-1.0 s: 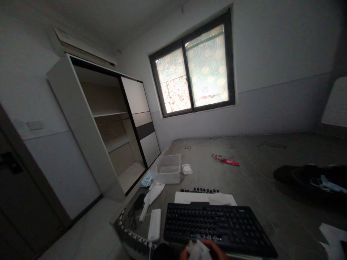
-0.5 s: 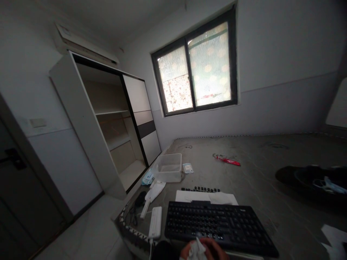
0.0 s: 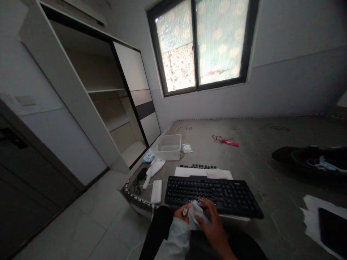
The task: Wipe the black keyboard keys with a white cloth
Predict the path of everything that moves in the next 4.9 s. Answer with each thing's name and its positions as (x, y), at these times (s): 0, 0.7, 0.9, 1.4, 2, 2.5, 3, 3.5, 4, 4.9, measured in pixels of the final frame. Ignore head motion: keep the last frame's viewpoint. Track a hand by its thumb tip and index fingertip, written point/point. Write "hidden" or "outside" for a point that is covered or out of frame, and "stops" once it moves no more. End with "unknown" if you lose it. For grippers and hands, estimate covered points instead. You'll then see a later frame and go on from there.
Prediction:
white cloth: (195, 213) (196, 215) (196, 215) (196, 215) (198, 213) (194, 211) (188, 212) stops
small black keycap: hidden hidden (196, 208) (197, 208) (207, 203) (185, 185) (182, 186) stops
left hand: (196, 209)/(193, 206) (195, 209)/(195, 208) (193, 207)/(195, 210) (194, 206)/(196, 210) (196, 207)/(196, 208) (189, 207)/(191, 209) (183, 205)/(185, 207) stops
right hand: (198, 213)/(199, 202) (198, 211)/(195, 205) (197, 211)/(194, 205) (197, 211)/(197, 208) (206, 204)/(211, 203) (184, 184)/(187, 185) (181, 186)/(183, 187) (181, 186)/(183, 185) stops

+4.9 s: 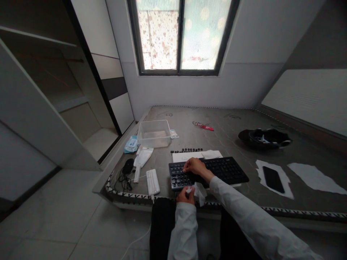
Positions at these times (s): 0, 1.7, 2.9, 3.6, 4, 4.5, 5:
white cloth: (198, 193) (197, 201) (200, 202) (205, 203) stops
left hand: (192, 188)/(192, 189) (191, 194)/(190, 196) (196, 195)/(192, 198) (200, 196)/(197, 196) (203, 193)/(200, 194) (201, 194)/(200, 194) (199, 194)/(197, 196)
right hand: (184, 172)/(185, 169) (184, 172)/(184, 171) (181, 172)/(183, 169) (182, 172)/(184, 169) (181, 171)/(183, 168) (182, 171)/(184, 169) (186, 160)/(186, 159)

